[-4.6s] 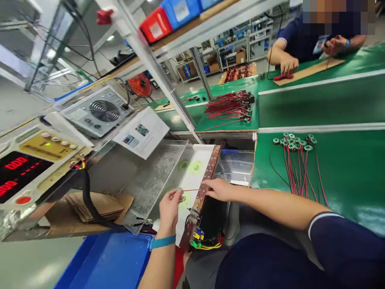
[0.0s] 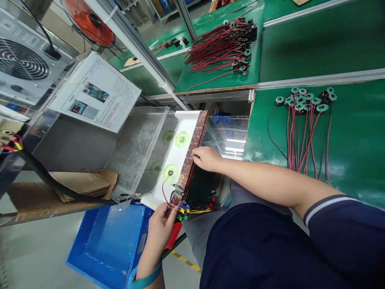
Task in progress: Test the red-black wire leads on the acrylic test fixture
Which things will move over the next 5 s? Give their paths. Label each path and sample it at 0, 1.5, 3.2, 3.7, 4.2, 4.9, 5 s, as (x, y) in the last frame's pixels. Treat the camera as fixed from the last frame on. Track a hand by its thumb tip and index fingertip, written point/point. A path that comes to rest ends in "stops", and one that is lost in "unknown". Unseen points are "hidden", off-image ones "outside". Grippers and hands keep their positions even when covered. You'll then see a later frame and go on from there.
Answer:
red-black wire lead with round socket: (164, 189) (164, 188) hidden hidden (170, 187) stops

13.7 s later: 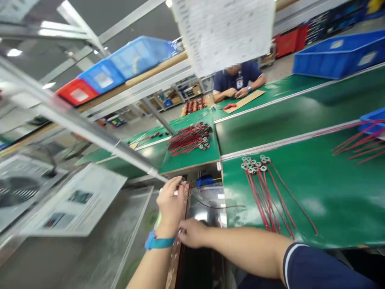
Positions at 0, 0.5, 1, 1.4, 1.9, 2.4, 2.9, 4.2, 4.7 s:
red-black wire lead with round socket: (208, 206) (164, 276) (166, 276) outside outside outside outside outside outside
left hand: (182, 184)/(181, 180) (146, 277)/(151, 270) outside/(153, 273) outside outside outside outside outside outside
right hand: (181, 234)/(175, 235) (176, 252)/(175, 247) (180, 283)/(182, 273) outside outside outside outside outside unknown

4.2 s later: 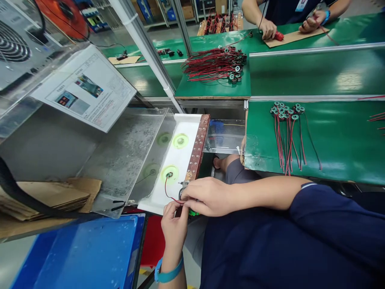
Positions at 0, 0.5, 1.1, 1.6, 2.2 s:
red-black wire lead with round socket: (167, 192) (171, 191) (177, 187) stops

